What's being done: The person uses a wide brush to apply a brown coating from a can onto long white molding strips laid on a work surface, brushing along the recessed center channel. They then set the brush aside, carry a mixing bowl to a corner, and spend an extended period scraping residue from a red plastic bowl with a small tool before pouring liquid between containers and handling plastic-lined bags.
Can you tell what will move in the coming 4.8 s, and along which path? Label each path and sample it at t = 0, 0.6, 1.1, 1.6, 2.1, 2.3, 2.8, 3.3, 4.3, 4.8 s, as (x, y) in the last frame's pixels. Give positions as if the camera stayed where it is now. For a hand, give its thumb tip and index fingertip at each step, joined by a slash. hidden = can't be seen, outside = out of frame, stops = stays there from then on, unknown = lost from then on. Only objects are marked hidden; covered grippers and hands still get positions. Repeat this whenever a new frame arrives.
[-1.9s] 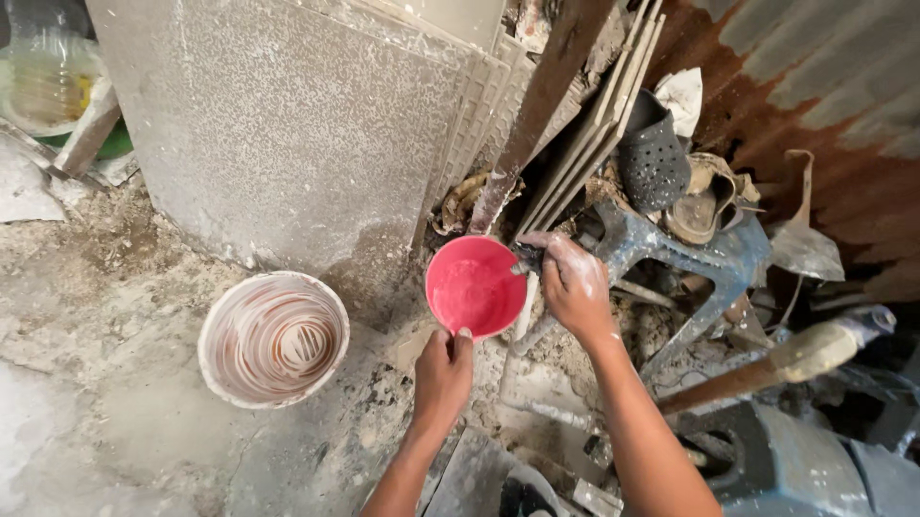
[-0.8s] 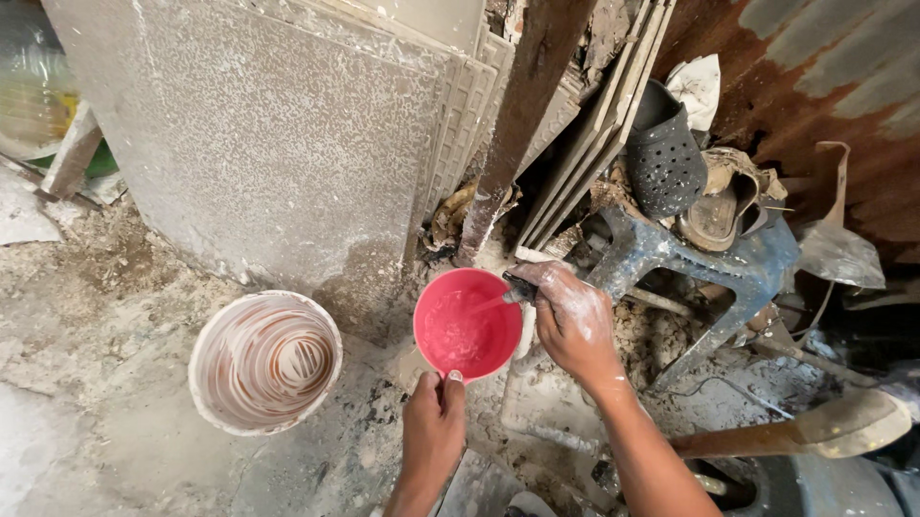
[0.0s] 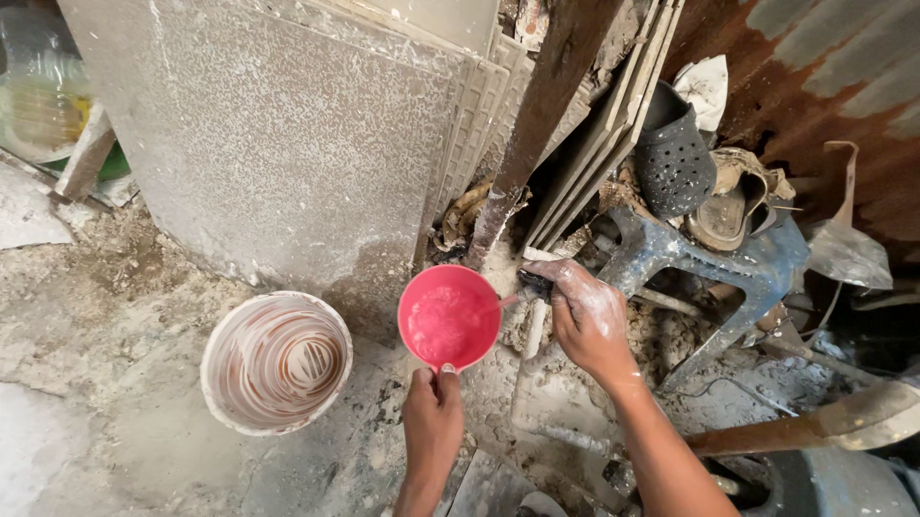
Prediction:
pink plastic water dipper: (448, 317) (465, 320) (459, 320) (468, 318) (473, 318) (472, 318) (470, 318) (473, 312) (488, 312) (478, 314)
left hand: (450, 371)/(452, 388) (457, 370)/(456, 388) (453, 370)/(453, 389) (460, 363)/(459, 377) (466, 366)/(465, 382) (465, 365)/(463, 380) (463, 370)/(466, 382) (470, 359)/(470, 372) (475, 362)/(472, 382) (464, 363)/(466, 378)

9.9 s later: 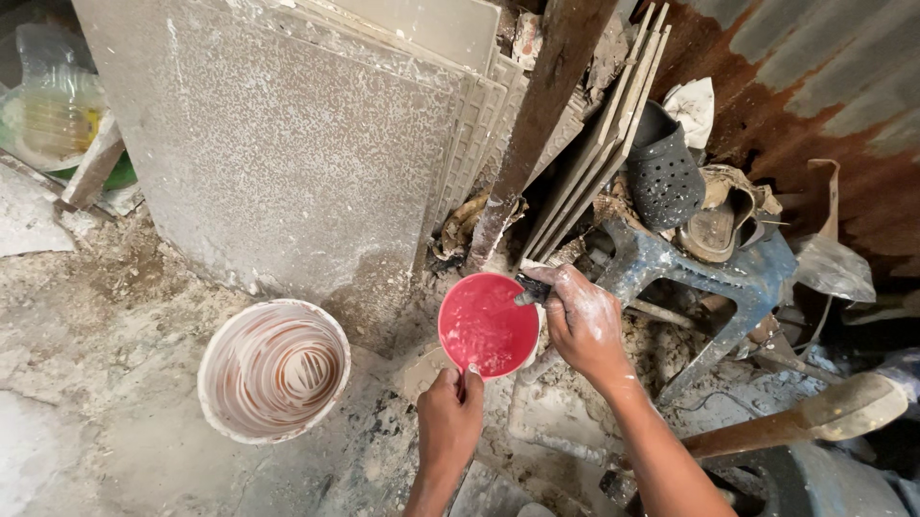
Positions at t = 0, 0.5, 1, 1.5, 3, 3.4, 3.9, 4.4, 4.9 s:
pink plastic water dipper: (489, 325) (491, 324) (490, 325) (484, 328) (365, 343) (254, 395) (211, 433) (189, 432) (207, 413)
left hand: (473, 374)/(473, 397) (477, 370)/(473, 393) (472, 367)/(473, 389) (467, 370)/(464, 389) (357, 391)/(360, 413) (272, 437)/(273, 459) (233, 467)/(230, 494) (227, 458)/(210, 477) (254, 442)/(240, 450)
right hand: (554, 291)/(533, 271) (553, 296)/(534, 273) (552, 295)/(533, 276) (553, 295)/(534, 274) (532, 388)/(526, 392) (375, 431)/(361, 424) (314, 408)/(318, 400) (341, 398)/(331, 393) (388, 390)/(375, 384)

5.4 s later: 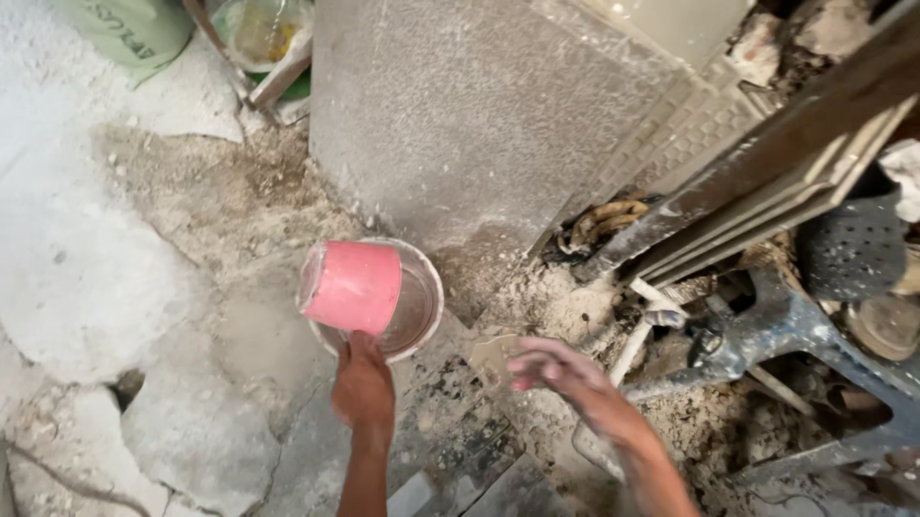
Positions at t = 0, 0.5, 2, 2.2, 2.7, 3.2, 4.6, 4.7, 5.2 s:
pink plastic water dipper: (351, 287) (594, 318) (603, 318) (600, 320) (595, 320) (591, 321) (590, 330) stops
left hand: (378, 344)/(368, 338) (569, 373)/(551, 376) (586, 379)/(570, 382) (583, 379)/(567, 385) (572, 376)/(565, 386) (562, 373)/(561, 384) (556, 383)/(559, 398) (558, 380)/(559, 399) (566, 378)/(559, 399)
right hand: (548, 369)/(523, 346) (697, 361)/(696, 319) (697, 317)/(676, 291) stops

